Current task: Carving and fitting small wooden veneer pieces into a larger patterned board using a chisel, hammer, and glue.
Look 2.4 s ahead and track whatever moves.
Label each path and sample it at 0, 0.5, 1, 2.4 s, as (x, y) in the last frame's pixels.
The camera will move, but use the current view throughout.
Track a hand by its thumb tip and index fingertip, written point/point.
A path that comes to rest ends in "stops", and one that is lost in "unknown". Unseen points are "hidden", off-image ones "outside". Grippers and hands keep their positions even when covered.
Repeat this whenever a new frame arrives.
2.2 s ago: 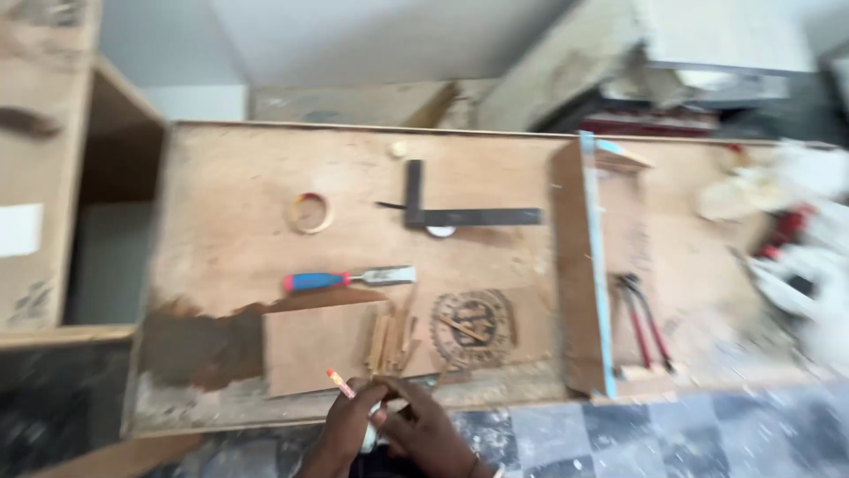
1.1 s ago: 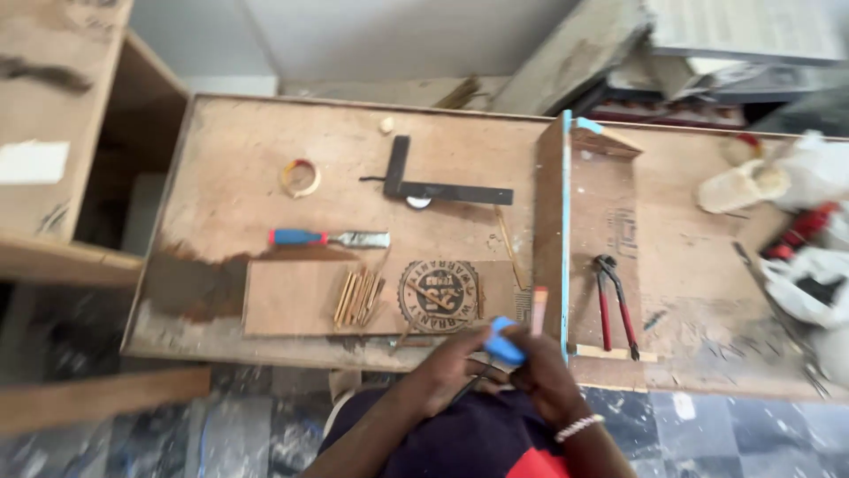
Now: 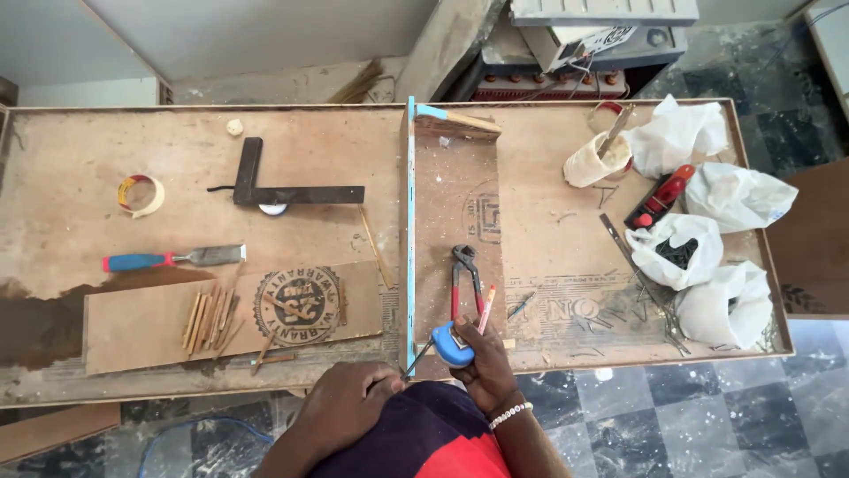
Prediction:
blue tape measure: (452, 344) (592, 309) (599, 294) (599, 294)
orange-tipped pencil: (486, 311) (628, 313) (548, 309) (534, 299)
red-handled pincers: (466, 280) (466, 280) (466, 280) (540, 289)
left hand: (397, 382)/(397, 378) (336, 392)/(327, 383) (371, 381)/(357, 366) (409, 316)/(396, 293)
right hand: (458, 317)/(459, 323) (600, 303)/(602, 308) (538, 320)/(531, 318) (536, 312)/(548, 308)

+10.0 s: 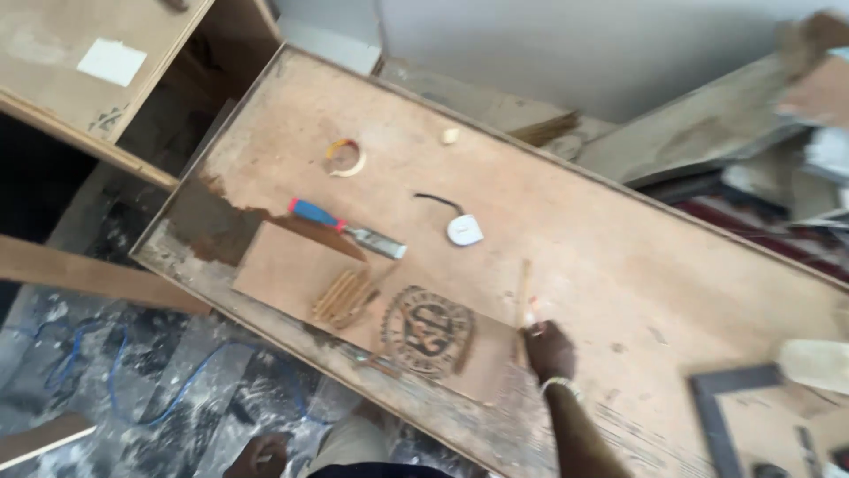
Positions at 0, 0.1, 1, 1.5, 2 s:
orange-tipped pencil: (533, 313) (542, 309) (381, 244) (385, 251) (466, 251)
chisel with blue and red handle: (345, 228) (345, 228) (345, 228) (376, 242) (434, 287)
plywood board with warranty stamp: (374, 312) (374, 312) (339, 287) (327, 286) (336, 292)
long thin wooden strip: (523, 303) (547, 290) (486, 240) stops
left hand: (288, 445)/(282, 425) (283, 418)/(276, 399) (293, 242)/(278, 224) (290, 242)/(275, 222) (297, 239)/(286, 221)
right hand: (527, 333)/(538, 339) (525, 323)/(543, 332) (373, 256)/(383, 250) (388, 255)/(394, 248) (449, 260)/(473, 241)

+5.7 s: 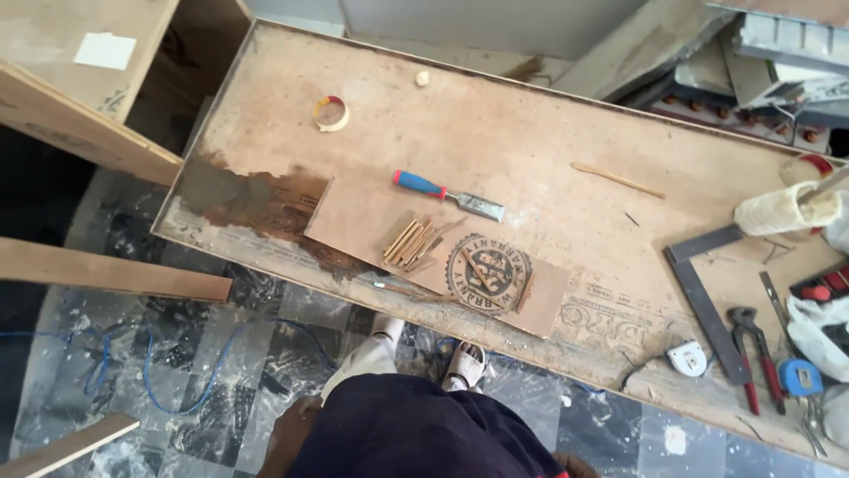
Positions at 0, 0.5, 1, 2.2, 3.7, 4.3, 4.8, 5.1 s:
chisel with blue and red handle: (447, 195) (447, 195) (447, 195) (578, 258) (560, 248) (547, 271) (560, 232) (549, 242)
plywood board with warranty stamp: (435, 256) (435, 256) (435, 256) (435, 256) (421, 232) (408, 220) stops
short wooden stick: (422, 297) hidden hidden (447, 297) (451, 295) (444, 294) (398, 279) (398, 281)
left hand: (316, 407)/(317, 403) (333, 326)/(341, 301) (363, 202)/(399, 164) (418, 273)/(412, 263) (315, 221)/(276, 214) (424, 286)/(410, 276) (377, 266)/(374, 264) (386, 271)/(382, 264)

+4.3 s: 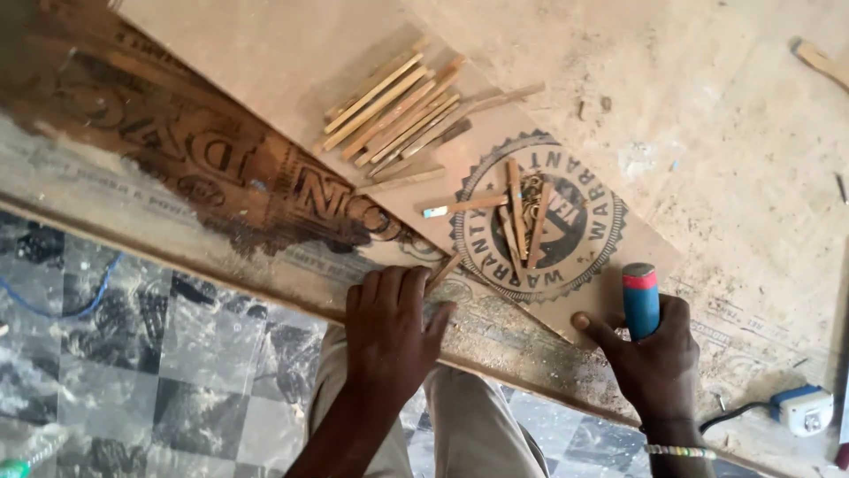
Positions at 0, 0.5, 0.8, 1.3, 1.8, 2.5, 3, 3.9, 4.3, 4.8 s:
chisel with blue and red handle: (642, 312) (721, 278) (727, 299) (697, 280) outside outside outside hidden hidden hidden
plywood board with warranty stamp: (405, 126) (429, 150) (442, 147) (423, 160) (396, 92) stops
short wooden stick: (442, 274) (372, 235) (372, 237) (388, 272) (405, 306) (524, 347) (716, 324) outside hidden hidden
left hand: (449, 305)/(425, 280) (363, 249)/(354, 240) (376, 256)/(371, 242) (365, 274)/(364, 250) (408, 349)/(413, 330) outside outside unknown
right hand: (579, 324)/(646, 315) (629, 300)/(706, 248) (620, 307)/(676, 256) (600, 300)/(651, 246) (698, 368)/(746, 352) outside/(678, 454) outside outside outside unknown

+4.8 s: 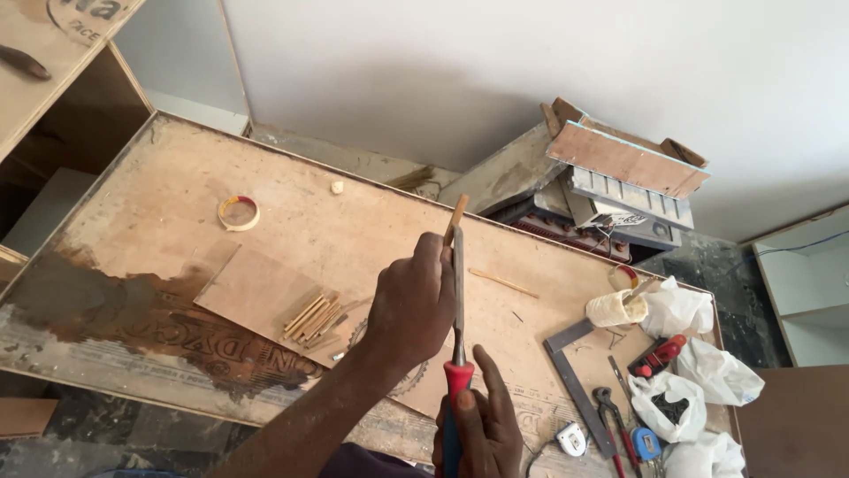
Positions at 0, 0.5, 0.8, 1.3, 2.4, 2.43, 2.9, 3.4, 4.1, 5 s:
chisel with blue and red handle: (459, 362) (467, 359) (477, 347) (513, 398) (489, 375) (490, 373) (491, 374) (484, 374) (616, 469) (500, 414)
short wooden stick: (455, 219) (468, 219) (464, 216) (470, 247) (494, 253) (495, 253) (497, 254) (494, 258) (466, 251) (525, 284)
left hand: (449, 258)/(441, 255) (460, 252)/(450, 251) (451, 248)/(443, 250) (465, 271)/(467, 288) (488, 280)/(487, 292) (488, 279)/(487, 291) (489, 281)/(484, 291) (490, 283)/(481, 281) (455, 273)/(462, 294) (508, 306)/(496, 309)
right hand: (464, 389)/(484, 354) (471, 378)/(484, 348) (481, 374)/(491, 345) (526, 422)/(533, 396) (492, 400)/(515, 371) (492, 400)/(515, 370) (492, 400)/(520, 374) (497, 402)/(509, 365) (562, 442)/(570, 396) (523, 360)/(497, 356)

